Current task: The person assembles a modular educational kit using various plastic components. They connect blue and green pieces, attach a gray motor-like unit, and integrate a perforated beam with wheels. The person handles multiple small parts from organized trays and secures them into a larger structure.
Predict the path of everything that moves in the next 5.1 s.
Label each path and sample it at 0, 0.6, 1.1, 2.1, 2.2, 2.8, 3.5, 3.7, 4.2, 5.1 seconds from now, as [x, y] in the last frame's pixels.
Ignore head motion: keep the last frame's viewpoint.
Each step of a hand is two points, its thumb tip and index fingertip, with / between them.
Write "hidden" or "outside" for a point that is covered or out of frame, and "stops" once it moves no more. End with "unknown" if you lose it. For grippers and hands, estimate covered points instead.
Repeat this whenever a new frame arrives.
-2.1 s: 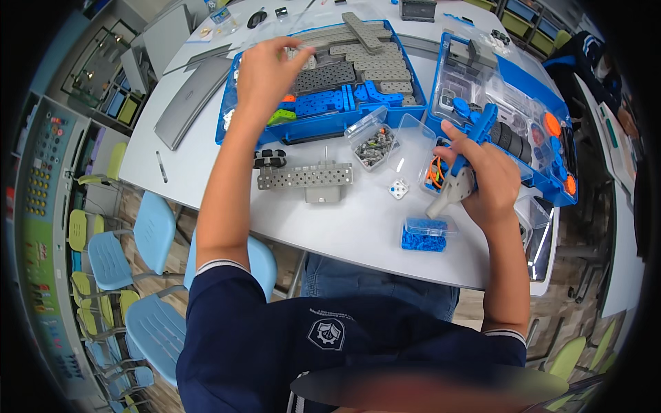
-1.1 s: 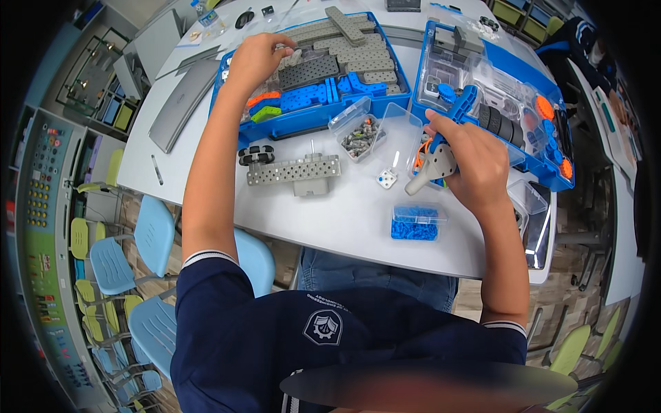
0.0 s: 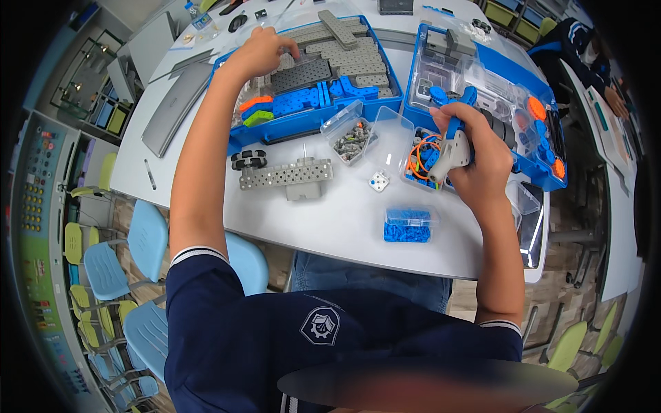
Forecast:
blue and gray pin puller pliers: [455, 139] [451, 138] [515, 128] [449, 158] [452, 160] [460, 151] [493, 183] [483, 226] [448, 243] [431, 260]
lime green angled beam: hidden hidden [375, 81] [394, 130] [398, 129] [399, 104] [381, 122] [361, 138] [383, 295] [371, 267]
small blue connector pin: hidden hidden hidden hidden hidden hidden [446, 163] [442, 207] hidden hidden
small blue connector pin: hidden hidden hidden hidden hidden hidden [393, 132] hidden hidden [381, 256]
left hand: [273, 54]/[295, 54] [267, 58]/[295, 57] [375, 75]/[375, 48] [399, 119]/[408, 97] [400, 115]/[410, 99] [410, 126]/[394, 153] [388, 119]/[401, 152] [382, 166]/[388, 180] [392, 276]/[378, 265] [379, 265]/[384, 246]
right hand: [446, 142]/[445, 108] [442, 147]/[439, 110] [478, 113]/[482, 103] [450, 155]/[446, 125] [447, 155]/[450, 132] [458, 146]/[459, 136] [488, 167]/[497, 165] [482, 225]/[484, 211] [451, 253]/[459, 231] [439, 257]/[443, 227]

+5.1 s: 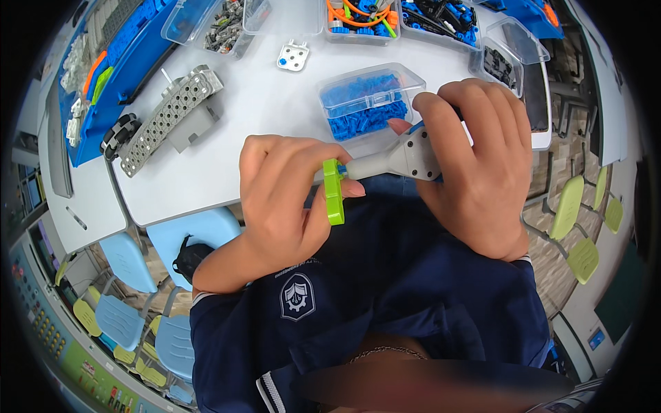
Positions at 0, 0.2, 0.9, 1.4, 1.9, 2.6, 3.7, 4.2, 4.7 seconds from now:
blue and gray pin puller pliers: [421, 152] [424, 150] [433, 186] [510, 150] [451, 193] [536, 182] [509, 189] [520, 180] [518, 161]
lime green angled beam: [334, 191] [336, 191] [374, 228] [308, 207] [354, 194] [358, 175] [330, 178] [334, 156] [341, 164]
small blue connector pin: [343, 169] [346, 169] [332, 171] [321, 173] [368, 167] [369, 169] [364, 167] [372, 153] [382, 159]
left hand: [345, 180]/[339, 154] [348, 182]/[343, 156] [361, 210]/[361, 177] [293, 184]/[318, 142] [345, 169]/[369, 139] [361, 182]/[369, 158] [380, 208]/[366, 122] [383, 188]/[378, 114] [391, 187]/[383, 131]
right hand: [429, 140]/[427, 98] [427, 140]/[427, 101] [433, 153]/[452, 156] [502, 125]/[518, 130] [406, 173]/[411, 161] [590, 261]/[541, 145] [565, 271]/[560, 187] [586, 285]/[577, 93] [487, 182]/[471, 132]

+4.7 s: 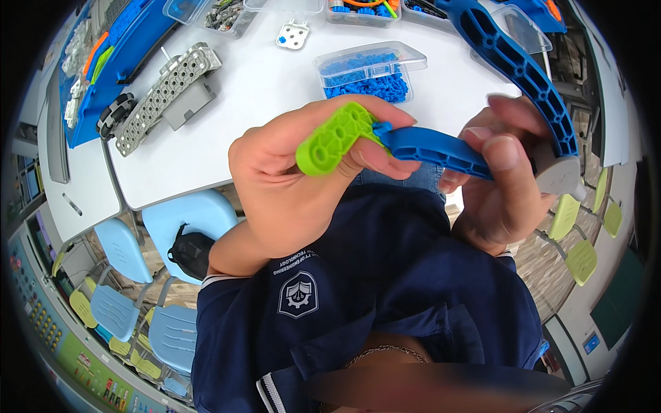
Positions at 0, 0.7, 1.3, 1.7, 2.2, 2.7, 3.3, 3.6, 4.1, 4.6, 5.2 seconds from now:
blue and gray pin puller pliers: [522, 134] [506, 128] [520, 153] [527, 131] [520, 161] [503, 154] [491, 162] [484, 167] [471, 183] [448, 233] [475, 179]
lime green angled beam: [336, 132] [300, 152] [322, 158] [380, 113] [323, 77] [338, 99] [335, 113] [342, 117] [353, 123] [336, 120] [290, 112]
small blue connector pin: [379, 128] [345, 133] [353, 121] [342, 123] [349, 103] [360, 133] hidden hidden hidden [344, 154] [309, 141]
left hand: [388, 152]/[381, 104] [356, 163]/[343, 105] [369, 152]/[340, 85] [353, 136]/[333, 64] [373, 152]/[341, 58] [378, 185]/[357, 91] [362, 160]/[355, 111] [355, 150]/[347, 129] [371, 165]/[355, 126] [343, 167]/[353, 127] [304, 156]/[318, 111]
right hand: [490, 155]/[472, 106] [481, 146]/[442, 128] [496, 240]/[489, 156] [568, 165]/[504, 128] [457, 250]/[493, 168] [432, 196]/[473, 174] [438, 193]/[475, 181] [436, 191]/[473, 193] [425, 182]/[470, 190] [413, 203]/[442, 207] [513, 286]/[465, 145]

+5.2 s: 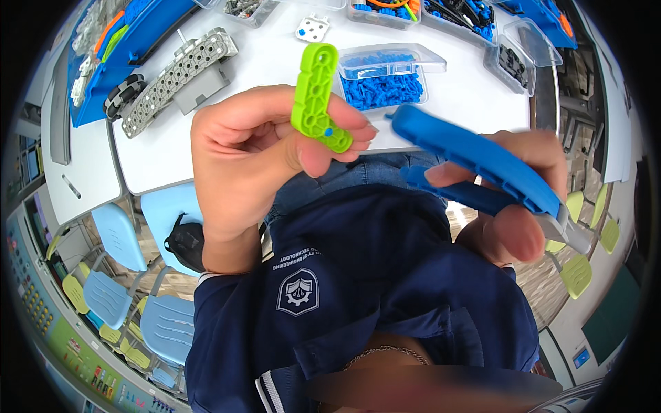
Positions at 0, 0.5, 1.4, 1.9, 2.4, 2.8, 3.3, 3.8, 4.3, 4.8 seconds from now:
blue and gray pin puller pliers: [491, 181] [476, 181] [465, 200] [516, 192] [488, 164] [496, 152] [516, 167] [528, 175] [522, 169] [519, 166]
lime green angled beam: [314, 101] [350, 98] [356, 104] [341, 77] [433, 129] [448, 117] [480, 135] [495, 146] [485, 142] [482, 141]
small blue connector pin: [328, 132] [362, 133] hidden hidden hidden [378, 131] hidden hidden hidden hidden
left hand: [328, 146]/[340, 104] [370, 162]/[366, 108] [402, 188]/[370, 110] [375, 132]/[370, 77] [395, 150]/[403, 130] [365, 88]/[364, 82] [394, 169]/[417, 151] [364, 174]/[387, 161] [374, 174]/[375, 166] [339, 99]/[345, 78]
right hand: [524, 284]/[480, 149] [509, 230]/[465, 125] [435, 254]/[441, 153] [533, 246]/[506, 142] [417, 157]/[423, 118] [436, 114]/[445, 113] [471, 133]/[476, 126] [489, 140]/[494, 137] [480, 139]/[485, 138] [479, 142]/[484, 139]

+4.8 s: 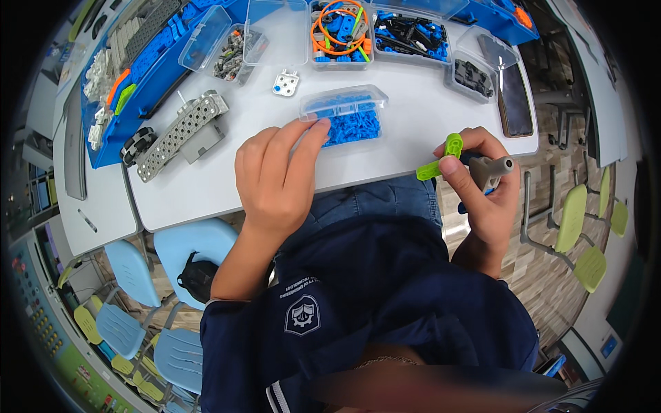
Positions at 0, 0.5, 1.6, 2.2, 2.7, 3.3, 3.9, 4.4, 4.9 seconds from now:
blue and gray pin puller pliers: [483, 173] [475, 180] [483, 165] [481, 137] [473, 142] outside outside outside outside
lime green angled beam: [444, 158] [425, 155] [128, 91] [122, 98] stops
small white square connector: [286, 84] [286, 84] [286, 84] [286, 84] [292, 82] outside outside outside outside
small blue connector pin: [277, 88] [277, 88] [277, 88] [277, 88] [270, 58] outside outside outside outside
left hand: [316, 142]/[316, 124] [397, 187]/[399, 161] [110, 136]/[117, 94] [218, 163]/[175, 113] [301, 98]/[282, 80] outside outside outside outside
right hand: [440, 160]/[446, 155] [415, 170]/[409, 143] [443, 156]/[437, 128] [453, 104]/[449, 102] [427, 123]/[429, 112] [360, 17]/[368, 10] outside outside outside

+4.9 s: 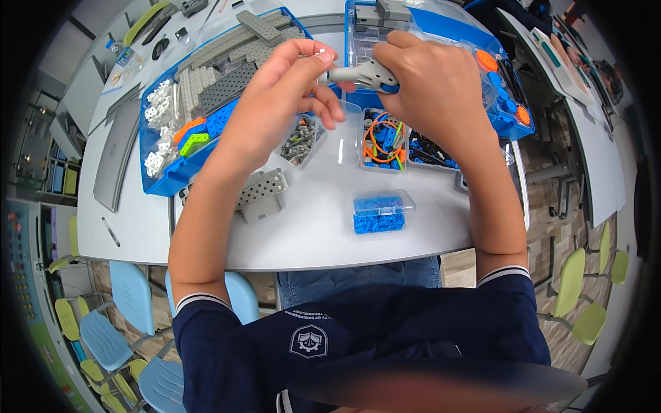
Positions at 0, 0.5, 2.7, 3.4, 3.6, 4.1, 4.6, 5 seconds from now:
blue and gray pin puller pliers: [380, 77] [373, 83] [493, 64] [482, 61] [483, 58] [470, 66] [452, 78] [463, 76]
small white square connector: [323, 64] hidden [294, 214] hidden hidden hidden hidden hidden
gray perforated beam assembly with motor and wheel: [255, 189] [255, 189] [255, 189] [255, 189] [255, 189] [241, 215] [260, 217] [269, 213]
left hand: [325, 55]/[339, 61] [294, 41]/[302, 57] [314, 216]/[285, 160] [136, 123]/[137, 116] [140, 149]/[142, 139] [199, 208]/[193, 195] [234, 217]/[207, 219] [252, 208]/[197, 212]
right hand: [387, 84]/[387, 65] [376, 81]/[384, 65] [455, 58]/[469, 35] [458, 63]/[466, 38] [464, 65]/[467, 33] [449, 78]/[455, 48] [433, 87]/[437, 55] [441, 92]/[441, 57]

